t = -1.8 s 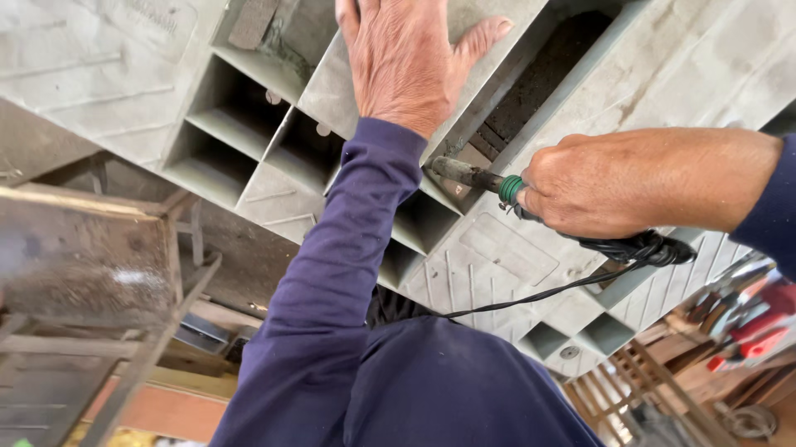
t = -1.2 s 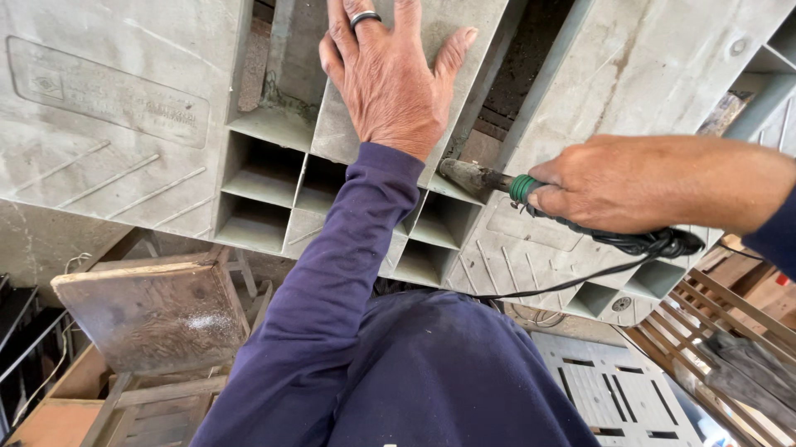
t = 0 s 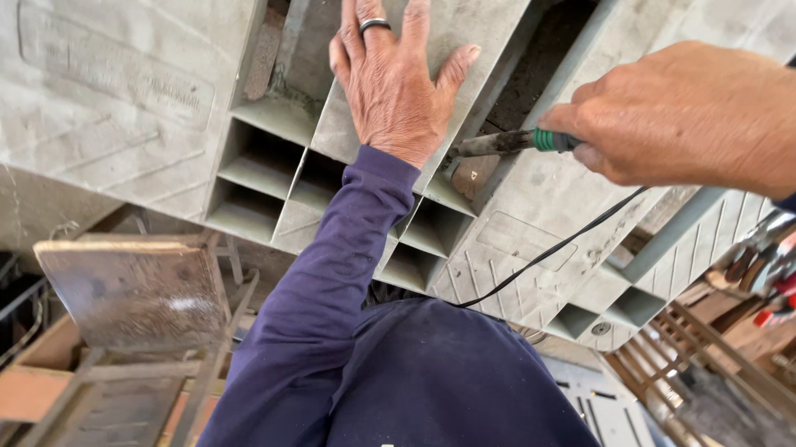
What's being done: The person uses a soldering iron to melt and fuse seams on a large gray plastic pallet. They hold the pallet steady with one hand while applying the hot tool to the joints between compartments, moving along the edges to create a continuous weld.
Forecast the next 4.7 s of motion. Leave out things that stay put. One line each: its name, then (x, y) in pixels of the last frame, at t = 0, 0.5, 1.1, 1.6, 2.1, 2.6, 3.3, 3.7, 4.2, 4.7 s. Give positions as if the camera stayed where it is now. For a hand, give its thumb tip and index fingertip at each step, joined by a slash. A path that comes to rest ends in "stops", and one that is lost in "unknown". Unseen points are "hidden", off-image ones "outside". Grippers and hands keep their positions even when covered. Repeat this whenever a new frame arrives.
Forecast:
soldering iron with green collar: (544, 140) (535, 85) (528, 44) (539, 49) (543, 62) (525, 45) (539, 128) (572, 65) (542, 77) (543, 69)
left hand: (475, 49)/outside (434, 89)/(394, 37) (434, 75)/(387, 26) (435, 87)/(392, 42) (442, 191)/(385, 163) (446, 192)/(387, 164) (447, 187)/(387, 159) (449, 184)/(389, 157) (453, 190)/(386, 160) (452, 190)/(386, 160)
right hand: (595, 151)/(565, 125) (582, 90)/(537, 51) (574, 37)/(532, 15) (571, 51)/(550, 22) (579, 65)/(553, 33) (562, 53)/(552, 16) (560, 142)/(589, 116) (594, 96)/(555, 56) (582, 78)/(536, 57) (584, 72)/(540, 55)

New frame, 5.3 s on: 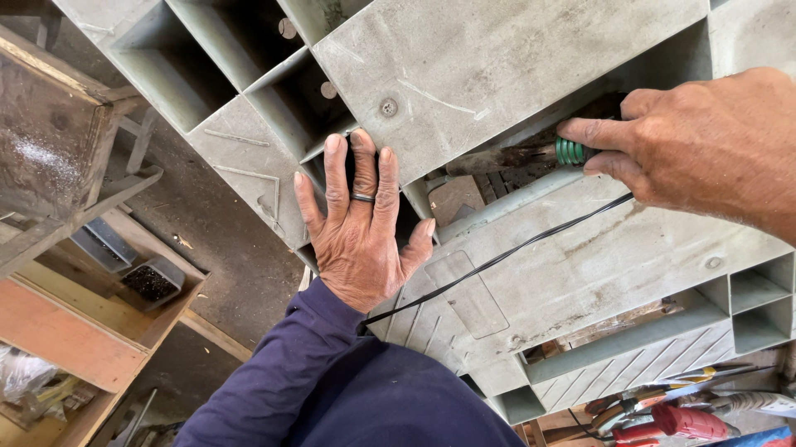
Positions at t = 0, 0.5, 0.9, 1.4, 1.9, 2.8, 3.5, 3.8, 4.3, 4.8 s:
soldering iron with green collar: (570, 151) (569, 154) (575, 153) (575, 153) (580, 151) (592, 148) (579, 154) (569, 155) (581, 148) (578, 154)
right hand: (598, 172)/(576, 134) (599, 176)/(576, 138) (604, 177)/(581, 139) (605, 176)/(582, 138) (609, 173)/(585, 135) (620, 170)/(593, 128) (617, 176)/(581, 137) (601, 180)/(575, 141) (602, 173)/(588, 125) (607, 173)/(590, 134)

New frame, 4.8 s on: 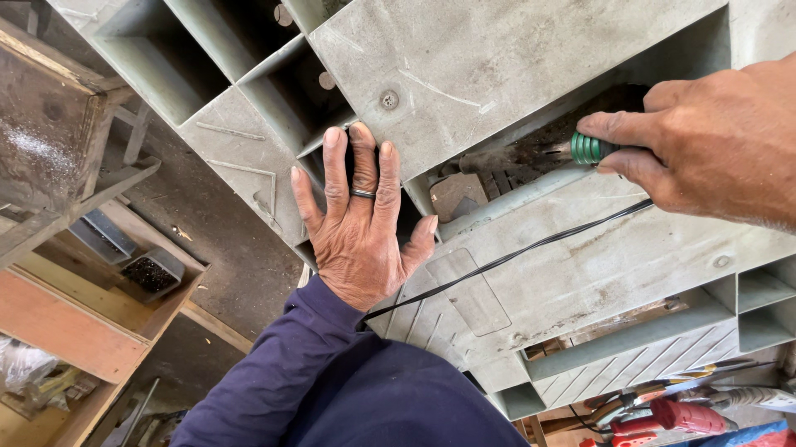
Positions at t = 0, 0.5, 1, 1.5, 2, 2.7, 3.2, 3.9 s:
soldering iron with green collar: (586, 149) (591, 153) (596, 137) (593, 143) (591, 149) (574, 164) (514, 232) (534, 222)
right hand: (615, 170)/(598, 129) (636, 172)/(596, 136) (621, 161)/(600, 114) (622, 165)/(601, 125) (638, 182)/(601, 131) (601, 197)/(590, 147) (541, 266)/(536, 221) (551, 250)/(549, 244)

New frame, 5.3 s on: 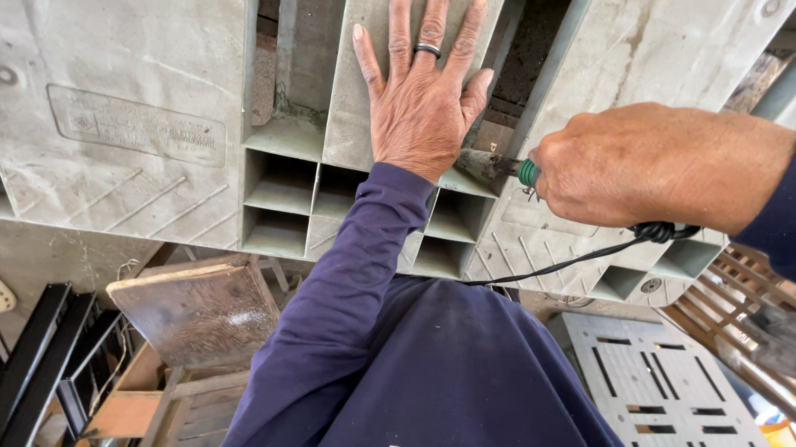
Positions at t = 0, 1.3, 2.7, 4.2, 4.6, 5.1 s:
soldering iron with green collar: (529, 173) (529, 171) (516, 167) (515, 160) (517, 157) (524, 158)
left hand: (485, 72)/(478, 1) (480, 79)/(472, 13) (471, 51)/outside (473, 51)/outside stops
right hand: (563, 192)/(595, 193) (555, 186)/(593, 185) (561, 188)/(527, 151) (540, 178)/(529, 153) (544, 179)/(539, 153) (558, 173)/(565, 160)

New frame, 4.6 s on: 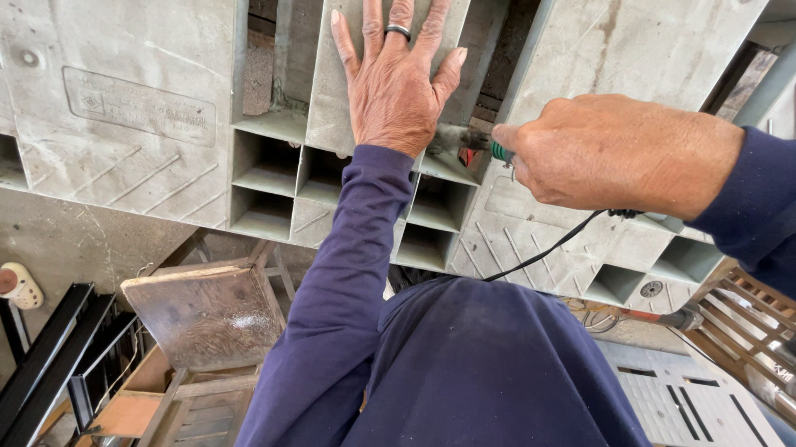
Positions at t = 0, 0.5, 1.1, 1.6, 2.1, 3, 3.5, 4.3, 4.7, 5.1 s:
soldering iron with green collar: (501, 150) (507, 150) (508, 118) (455, 127) (563, 39) (516, 151) (517, 152) (506, 154) (588, 246) (617, 291)
left hand: (461, 49)/outside (462, 46)/outside (469, 51)/outside (452, 44)/outside (441, 44)/(428, 2) (447, 37)/outside (455, 38)/outside (459, 58)/(448, 1) (424, 42)/outside (420, 84)/(401, 46)
right hand: (526, 170)/(523, 147) (540, 164)/(548, 152) (607, 131)/(583, 98) (539, 121)/(539, 108) (520, 113)/(520, 91) (542, 177)/(574, 149) (556, 173)/(603, 170) (522, 187)/(559, 178) (597, 271)/(599, 260) (596, 321)/(596, 291)

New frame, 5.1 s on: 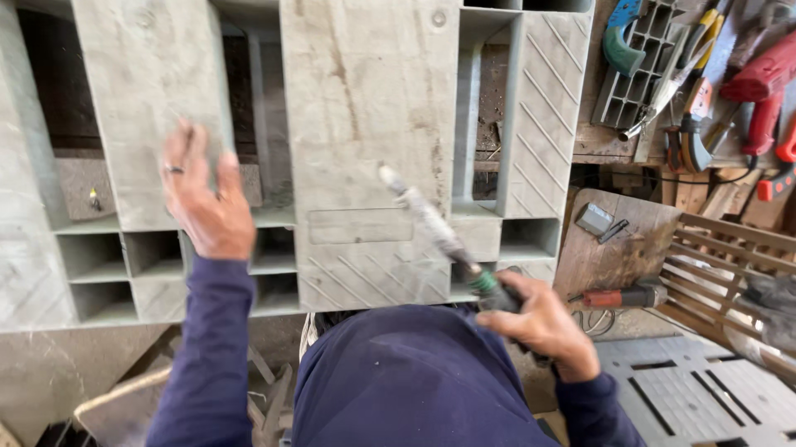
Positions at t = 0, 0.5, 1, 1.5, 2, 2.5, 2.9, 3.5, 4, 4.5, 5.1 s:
soldering iron with green collar: (483, 284) (603, 164) (750, 21) outside (713, 11) hidden hidden hidden hidden hidden hidden
large gray plastic pallet: (298, 143) (298, 143) (298, 143) (298, 143) (320, 148) (396, 124) (383, 154) (389, 142) (385, 136) (379, 140) (302, 123)
left hand: (235, 154)/(211, 129) (497, 242)/(491, 213) (598, 154)/(598, 125) (588, 153)/(581, 140) (534, 171)/(534, 149) (323, 297)/(321, 283) (328, 274)/(363, 250) (350, 274)/(385, 239) (286, 289)/(269, 266) (207, 290)/(228, 276) (555, 233)/(558, 214)
right hand: (482, 318)/(483, 290) (576, 189)/(579, 172) (704, 40)/(747, 9) (684, 18)/outside (570, 106)/(549, 104) (554, 122)/(540, 114) (552, 120)/(541, 125) (557, 141)/(545, 133) (568, 139)/(561, 127) (565, 171)/(556, 170) (563, 181)/(572, 166)

